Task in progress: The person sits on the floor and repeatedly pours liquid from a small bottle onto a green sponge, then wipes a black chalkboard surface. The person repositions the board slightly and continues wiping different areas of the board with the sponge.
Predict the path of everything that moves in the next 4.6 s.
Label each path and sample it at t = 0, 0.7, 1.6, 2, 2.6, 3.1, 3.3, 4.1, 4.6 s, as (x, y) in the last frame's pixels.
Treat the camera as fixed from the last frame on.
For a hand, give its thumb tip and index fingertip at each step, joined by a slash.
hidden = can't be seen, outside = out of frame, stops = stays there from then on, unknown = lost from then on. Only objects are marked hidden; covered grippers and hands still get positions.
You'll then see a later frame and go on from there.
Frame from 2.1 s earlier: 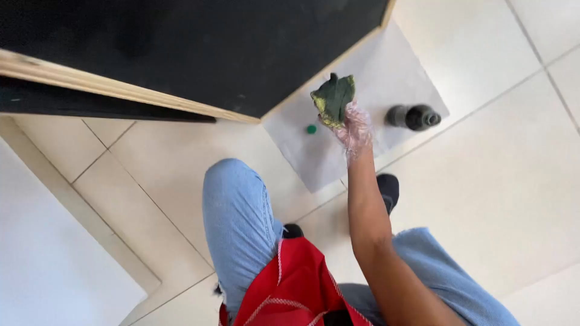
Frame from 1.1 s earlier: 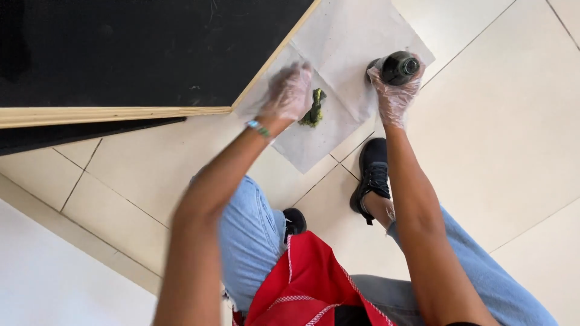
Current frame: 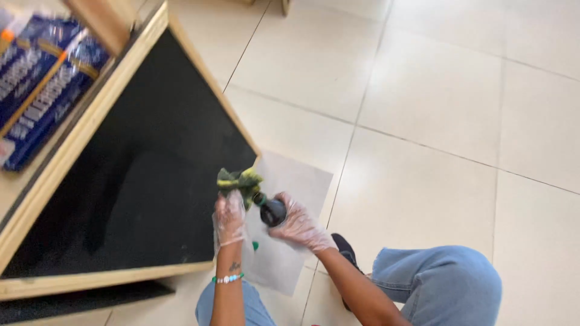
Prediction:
green and yellow sponge: (238, 181) (278, 190) (274, 184) (258, 176) (265, 181) (281, 192) (270, 180) (247, 211) (253, 218)
small dark plastic bottle: (272, 212) (304, 252) (284, 214) (276, 212) (297, 249) (288, 226) (279, 206) (292, 187) (295, 185)
left hand: (242, 197)/(236, 183) (274, 190)/(271, 193) (265, 195)/(264, 171) (252, 187)/(251, 175) (255, 193)/(251, 180) (270, 200)/(274, 183) (265, 187)/(263, 182) (247, 220)/(242, 211) (243, 221)/(244, 214)
right hand: (264, 228)/(271, 201) (274, 237)/(286, 223) (254, 219)/(263, 191) (250, 226)/(261, 194) (264, 226)/(272, 213) (264, 221)/(273, 194) (266, 211)/(274, 186) (284, 198)/(295, 174) (299, 210)/(300, 177)

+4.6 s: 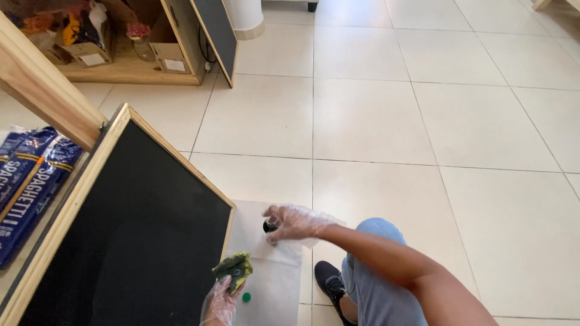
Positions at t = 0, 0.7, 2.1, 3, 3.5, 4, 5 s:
green and yellow sponge: (233, 269) (256, 273) (166, 238) (234, 287) (205, 310) (214, 250) (211, 281)
left hand: (225, 276)/(226, 269) (246, 280)/(247, 265) outside/(35, 165) (34, 237)/(71, 233) (62, 246)/(87, 245) (53, 248)/(65, 250) (33, 273)/(49, 272)
right hand: (265, 243)/(261, 215) (236, 260)/(238, 251) (175, 218)/(176, 218) (246, 277)/(243, 262) (217, 318)/(218, 287) (227, 248)/(221, 237) (218, 283)/(212, 274)

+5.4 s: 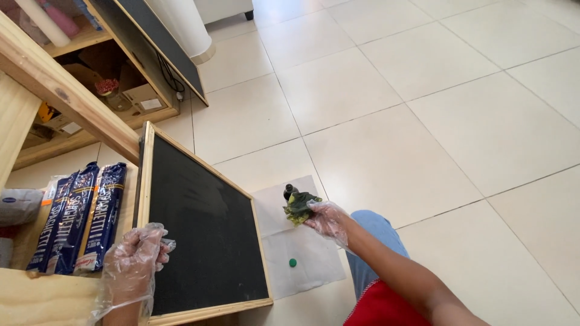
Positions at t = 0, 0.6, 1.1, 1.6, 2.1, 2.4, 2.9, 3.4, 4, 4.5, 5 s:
green and yellow sponge: (301, 206) (306, 200) (308, 209) (303, 211) (334, 184) (338, 136) (346, 173) (299, 195) (330, 188) (325, 181) (366, 158)
left hand: (159, 232)/(163, 235) (154, 228)/(160, 230) (157, 229)/(161, 232) (157, 231)/(162, 234) (155, 226)/(161, 227) (156, 225)/(159, 228) (157, 225)/(161, 227) (152, 224)/(150, 229) (153, 223)/(152, 228) (154, 225)/(151, 228) (147, 224)/(142, 225)
right hand: (308, 209)/(299, 206) (314, 200)/(305, 196) (317, 210)/(309, 204) (312, 210)/(304, 206) (341, 185)/(331, 178) (347, 137)/(336, 129) (353, 171)/(347, 166) (307, 190)/(300, 188) (338, 186)/(328, 181) (336, 180)/(325, 176) (372, 160)/(364, 148)

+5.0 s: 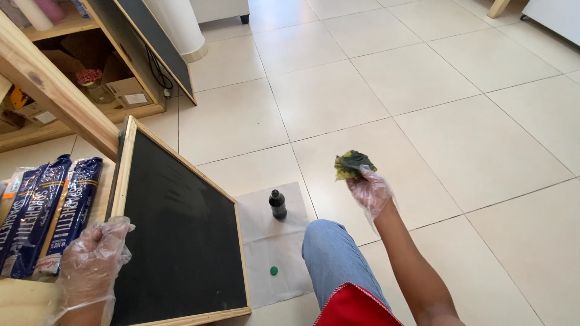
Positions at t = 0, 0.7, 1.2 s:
green and yellow sponge: (353, 165) (264, 237) (275, 185)
left hand: (118, 221)/(112, 222) (107, 220)/(119, 219) (113, 224)/(102, 213)
right hand: (359, 167)/(352, 155) (279, 233)/(271, 227) (285, 189)/(271, 175)

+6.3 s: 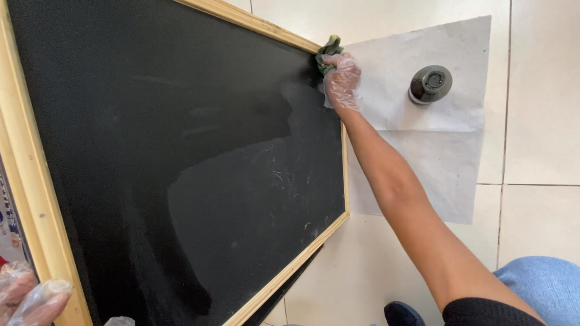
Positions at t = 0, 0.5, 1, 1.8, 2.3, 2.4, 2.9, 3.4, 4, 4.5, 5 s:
green and yellow sponge: (328, 56) (244, 19) (334, 109) (327, 89) (316, 51) (313, 41) (303, 4) (296, 34) (288, 72) (329, 100) (307, 104)
right hand: (337, 70)/(324, 56) (260, 41)/(244, 36) (334, 97)/(337, 83) (331, 84)/(344, 86) (330, 3)/(324, 13) (319, 10)/(315, 5) outside unknown

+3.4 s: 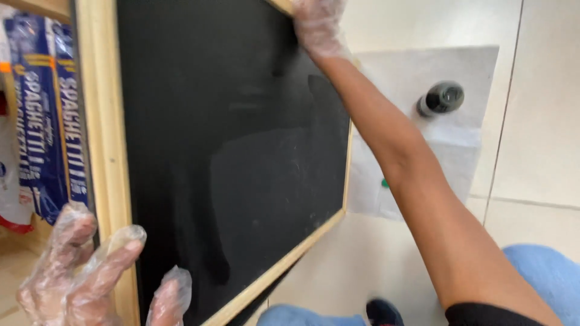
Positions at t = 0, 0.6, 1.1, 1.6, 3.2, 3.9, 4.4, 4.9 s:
green and yellow sponge: (321, 35) (309, 70) (345, 101) (324, 102) hidden (209, 108) (440, 87) hidden
left hand: (176, 268)/(134, 237) (173, 269)/(126, 234) (159, 270)/(118, 242) (166, 263)/(123, 227) (145, 268)/(128, 230) (113, 276)/(100, 241) (117, 263)/(80, 219) (147, 219)/(117, 193)

